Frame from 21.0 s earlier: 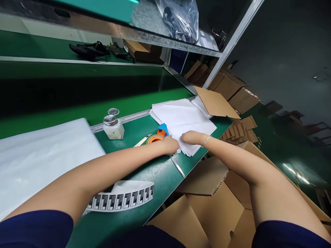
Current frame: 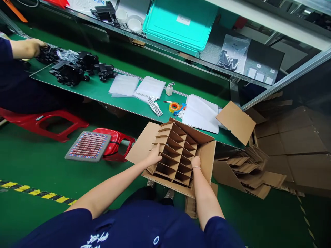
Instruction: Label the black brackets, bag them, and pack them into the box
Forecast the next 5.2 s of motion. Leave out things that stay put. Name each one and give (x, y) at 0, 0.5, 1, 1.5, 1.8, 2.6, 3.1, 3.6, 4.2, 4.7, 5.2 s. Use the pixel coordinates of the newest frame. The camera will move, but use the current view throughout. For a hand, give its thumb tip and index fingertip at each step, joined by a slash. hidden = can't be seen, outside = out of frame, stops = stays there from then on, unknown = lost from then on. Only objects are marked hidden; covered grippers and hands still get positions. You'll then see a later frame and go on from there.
cardboard divider grid: (174, 154) (180, 158) (180, 158) (178, 157) (178, 162) (177, 161) (178, 155) (179, 156) (179, 154) (178, 155) (178, 152)
left hand: (161, 157)/(158, 143) (156, 155)/(158, 142) (163, 138)/(163, 134) (161, 139)/(162, 135) (163, 143)/(163, 137) (163, 143)/(164, 139) (164, 169)/(170, 159) (161, 172)/(168, 165) (157, 177)/(165, 170) (158, 174)/(158, 174) (158, 171)/(157, 168)
right hand: (192, 157)/(195, 156) (205, 161)/(207, 155) (206, 161)/(209, 153) (184, 132)/(185, 127) (183, 134)/(183, 132) (166, 130)/(168, 131) (191, 139)/(193, 137) (196, 144)/(201, 141) (191, 165)/(194, 159) (191, 186)/(192, 187) (191, 186)/(191, 183)

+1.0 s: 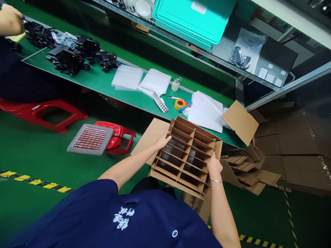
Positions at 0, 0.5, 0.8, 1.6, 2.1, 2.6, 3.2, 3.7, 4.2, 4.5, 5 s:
cardboard divider grid: (186, 156) (184, 155) (184, 159) (182, 158) (184, 152) (184, 153) (184, 151) (183, 152) (183, 149) (184, 149) (187, 152)
left hand: (170, 135)/(169, 131) (168, 137)/(168, 132) (170, 140)/(169, 134) (170, 140)/(169, 135) (170, 166)/(175, 156) (167, 168)/(173, 161) (163, 173)/(171, 166) (164, 169)/(163, 169) (164, 167)/(163, 164) (187, 180)/(197, 180) (196, 188)/(202, 188)
right hand: (211, 160)/(214, 152) (191, 130)/(193, 125) (190, 132)/(190, 130) (173, 127)/(173, 128) (197, 137)/(198, 134) (201, 142)/(205, 139) (196, 162)/(199, 156) (196, 182)/(197, 183) (196, 182)/(195, 179) (207, 177)/(205, 170) (212, 185)/(206, 177)

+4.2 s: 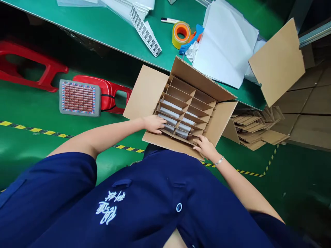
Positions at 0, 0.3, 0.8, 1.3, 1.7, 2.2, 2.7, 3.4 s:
left hand: (162, 132)/(161, 129) (186, 145)/(197, 144) (194, 150)/(201, 149) (187, 144)/(189, 142) (188, 145)/(188, 143) (188, 146)/(189, 142) (190, 146)/(191, 142) (168, 137)/(175, 136)
right hand: (195, 146)/(195, 142) (208, 142)/(207, 135) (212, 148)/(207, 141) (208, 141)/(202, 139) (209, 143)/(204, 141) (190, 144)/(191, 142) (191, 142)/(193, 139) (195, 112)/(200, 106)

